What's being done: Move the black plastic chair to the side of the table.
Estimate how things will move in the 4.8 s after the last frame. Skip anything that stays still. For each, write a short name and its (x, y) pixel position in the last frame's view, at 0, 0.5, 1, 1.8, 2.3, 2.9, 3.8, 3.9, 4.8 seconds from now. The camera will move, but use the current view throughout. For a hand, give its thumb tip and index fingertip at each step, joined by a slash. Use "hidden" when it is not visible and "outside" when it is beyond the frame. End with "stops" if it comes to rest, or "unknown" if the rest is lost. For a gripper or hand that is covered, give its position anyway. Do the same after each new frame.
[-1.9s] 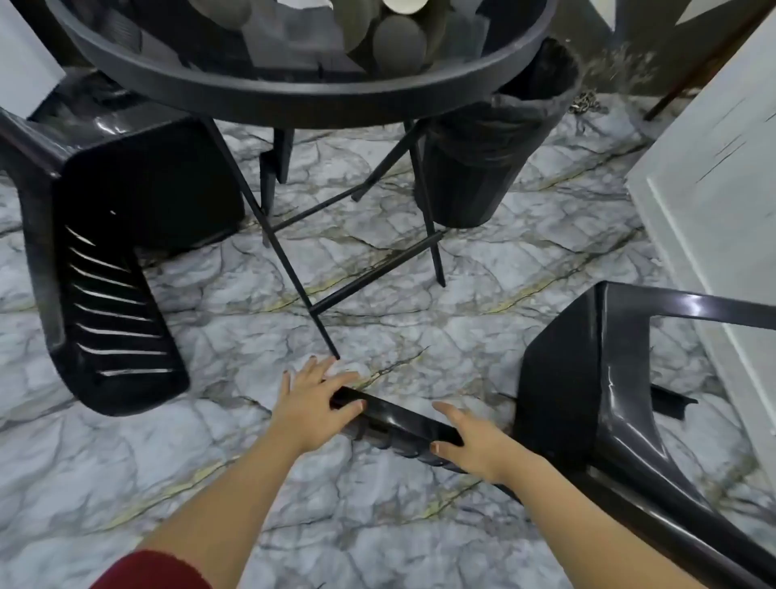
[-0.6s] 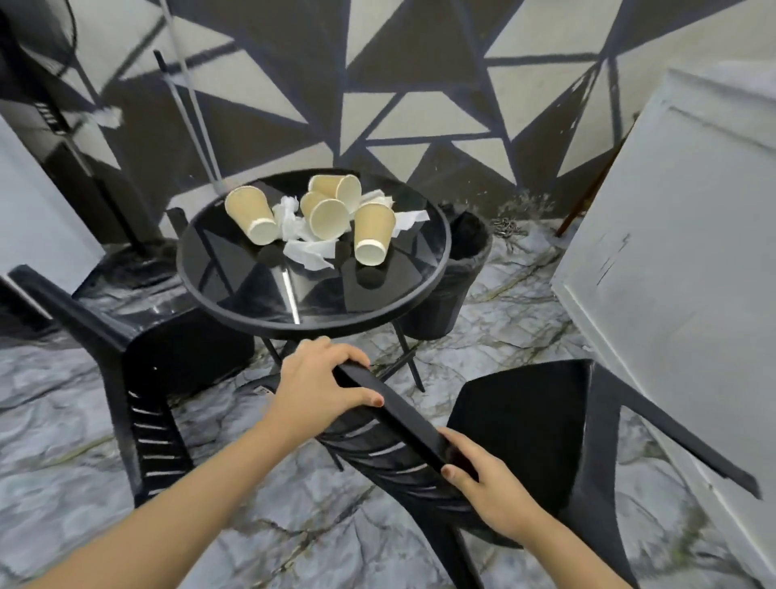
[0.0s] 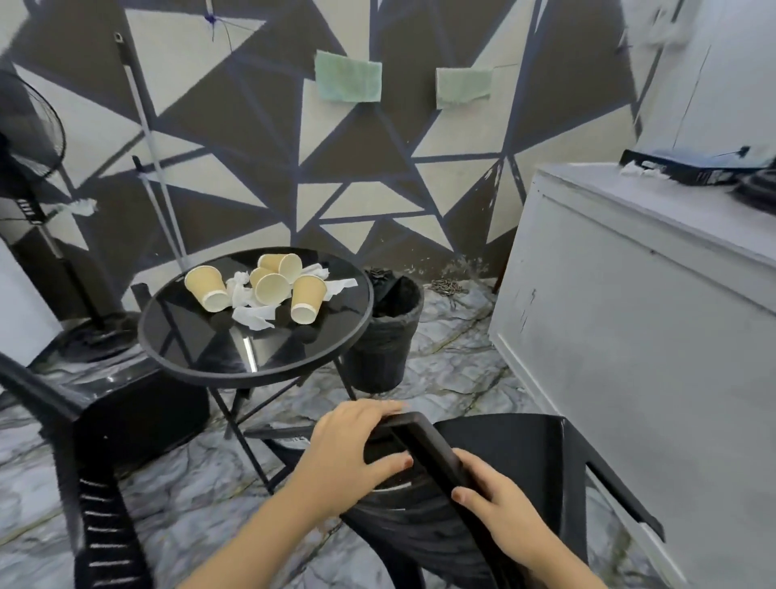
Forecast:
black plastic chair: (473, 492) (542, 566) outside outside outside (483, 418) (477, 369) (483, 368) (481, 354)
left hand: (414, 455)/(406, 404) (500, 534)/(497, 462) (516, 554)/(523, 512) (574, 542)/(550, 510) (534, 501)/(522, 477) (400, 381)/(390, 368) (443, 382)/(415, 380) (455, 385)/(423, 384) (502, 367)/(458, 369)
right hand: (451, 492)/(442, 452) (532, 505)/(542, 440) (687, 580)/(705, 539) outside outside (622, 407)/(633, 392) (557, 343)/(565, 321) (564, 345)/(563, 322) (536, 295)/(519, 290)

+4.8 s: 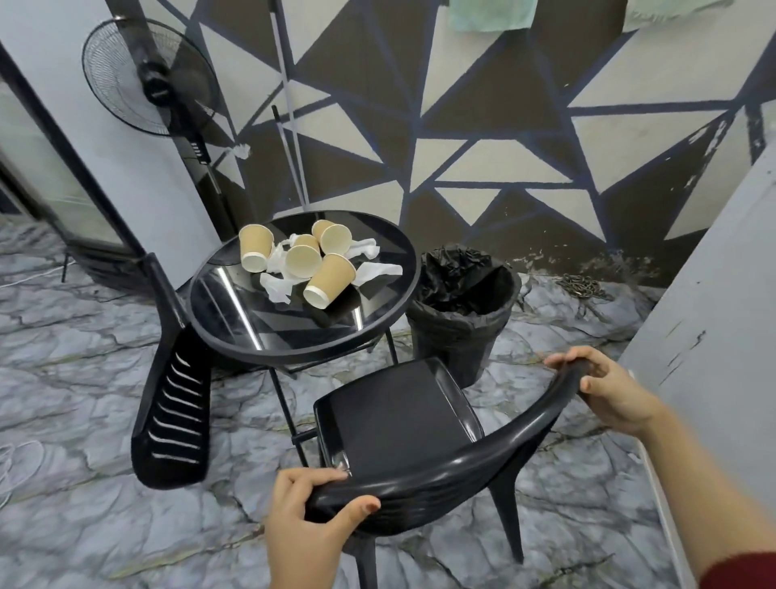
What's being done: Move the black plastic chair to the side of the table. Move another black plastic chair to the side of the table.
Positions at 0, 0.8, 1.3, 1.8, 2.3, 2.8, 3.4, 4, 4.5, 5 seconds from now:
black plastic chair: (412, 455) (409, 420) (408, 412) (417, 420) (415, 409) (415, 405) (413, 406) (415, 405) (392, 391) (392, 391)
left hand: (378, 515)/(352, 467) (351, 385)/(334, 369) (432, 383)/(399, 367) (462, 399)/(424, 390) (455, 397)/(431, 382) (464, 391)/(431, 385) (453, 399)/(430, 386) (452, 400)/(427, 384) (283, 424)/(270, 408) (135, 586)/(110, 571)
right hand: (583, 385)/(569, 360) (521, 297)/(536, 288) (553, 276)/(542, 267) (560, 309)/(558, 291) (568, 278)/(549, 268) (574, 281)/(554, 273) (560, 294)/(551, 275) (565, 287)/(535, 278) (345, 368)/(324, 328) (198, 561)/(190, 499)

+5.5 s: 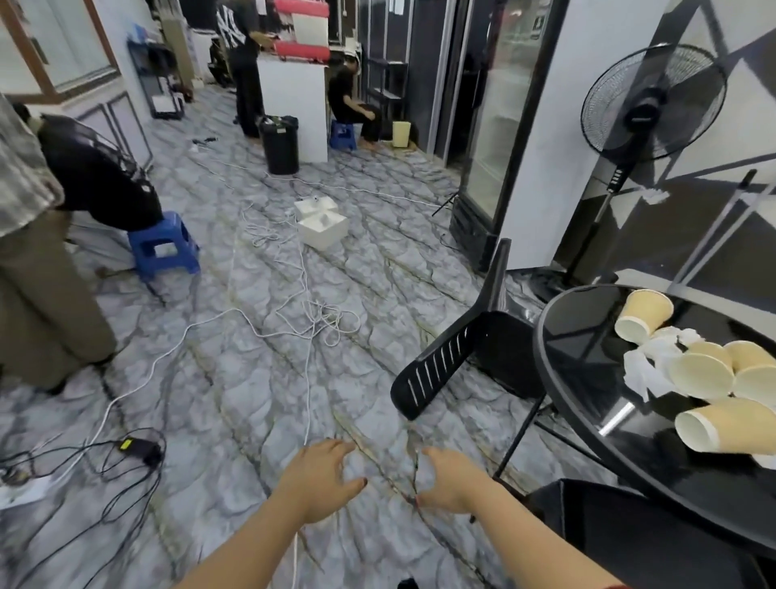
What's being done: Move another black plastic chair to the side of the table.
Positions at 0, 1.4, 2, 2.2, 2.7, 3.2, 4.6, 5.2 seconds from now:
black plastic chair: (485, 340) (485, 340) (485, 340) (485, 340) (485, 340) (485, 340) (501, 292) (503, 307)
left hand: (368, 474)/(355, 440) (313, 262)/(313, 256) (364, 210)/(364, 211) (376, 204)/(378, 204) (408, 190)/(417, 193) (452, 215)/(467, 219) (452, 309)/(460, 325) (436, 336)/(440, 348)
right hand: (410, 496)/(422, 445) (335, 272)/(349, 270) (378, 223)/(392, 223) (393, 215)/(406, 216) (416, 204)/(436, 211) (457, 231)/(474, 244) (441, 322)/(447, 341) (432, 347)/(440, 355)

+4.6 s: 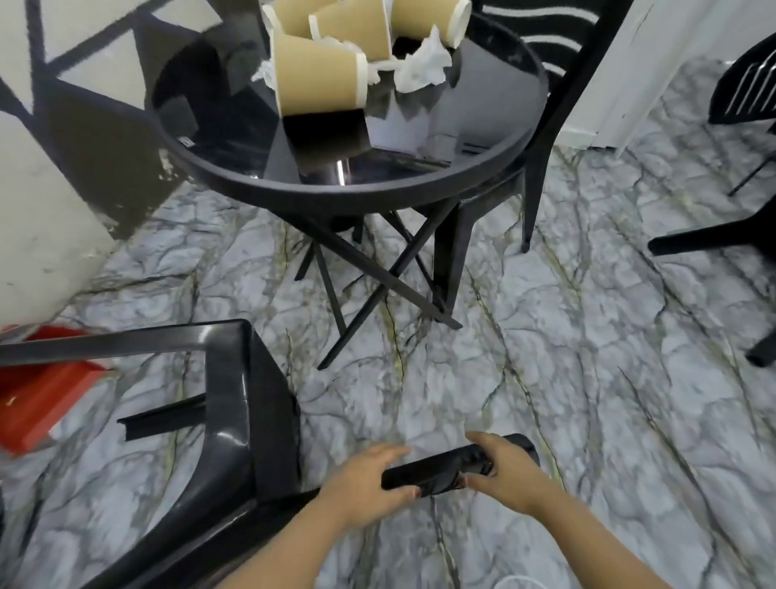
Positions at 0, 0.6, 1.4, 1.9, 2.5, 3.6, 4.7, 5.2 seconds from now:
black plastic chair: (242, 468) (244, 446) (198, 466) (37, 586) outside outside outside outside
left hand: (422, 483)/(415, 443) (461, 471)/(461, 447) outside/(437, 542) unknown
right hand: (460, 472)/(466, 427) (478, 456)/(467, 435) outside/(599, 428) unknown

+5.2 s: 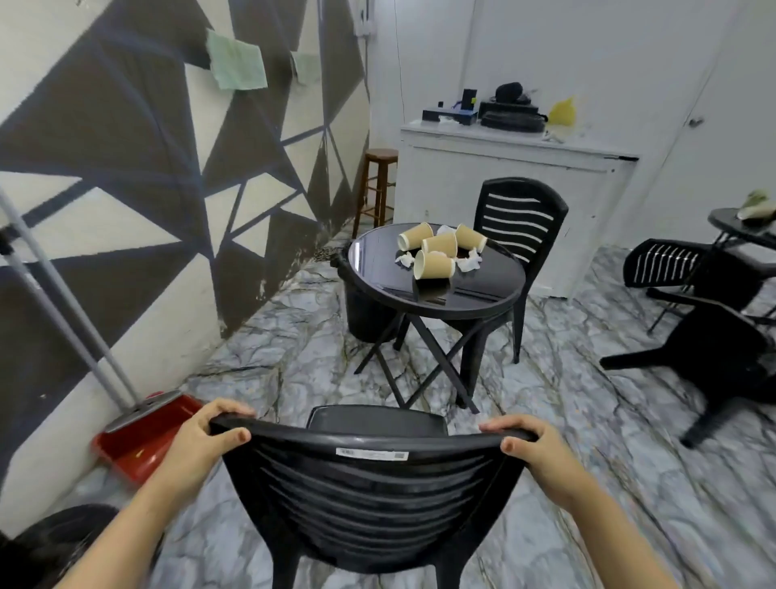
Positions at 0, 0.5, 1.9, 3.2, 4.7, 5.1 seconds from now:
black plastic chair: (373, 486) (372, 473) (374, 330) (356, 310) (323, 312) (333, 324)
left hand: (249, 441)/(249, 419) (271, 389)/(259, 381) (308, 237)/(310, 241) (314, 217)/(319, 216) (264, 241)/(279, 244) (262, 261)/(279, 268)
right hand: (495, 451)/(485, 433) (497, 412)/(489, 402) (431, 277)/(451, 291) (404, 260)/(421, 273) (335, 294)/(357, 304) (348, 321)/(368, 319)

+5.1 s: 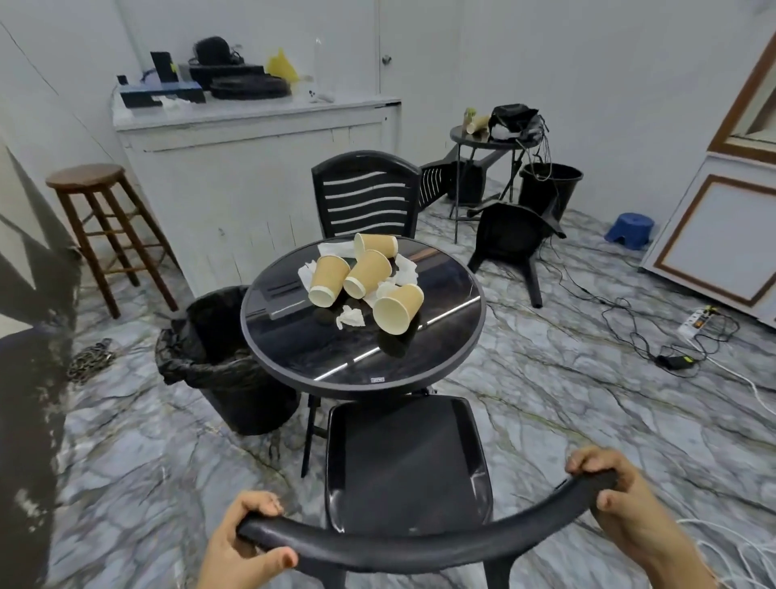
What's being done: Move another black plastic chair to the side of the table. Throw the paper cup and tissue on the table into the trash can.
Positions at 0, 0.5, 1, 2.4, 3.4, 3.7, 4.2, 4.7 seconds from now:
black plastic chair: (410, 498) (407, 498) (400, 504) (376, 501) (356, 488) stops
left hand: (292, 572)/(270, 518) (280, 555)/(273, 498) (268, 573)/(265, 516) (230, 554)/(232, 501) (171, 470)/(171, 449) (129, 473)/(120, 443) (73, 490)/(60, 463) (51, 466)/(45, 440)
right hand: (589, 512)/(586, 475) (584, 530)/(589, 506) (571, 511)/(571, 479) (546, 516)/(548, 499) (397, 424)/(386, 400) (200, 458)/(199, 412) (97, 484)/(124, 435) (70, 459)/(96, 417)

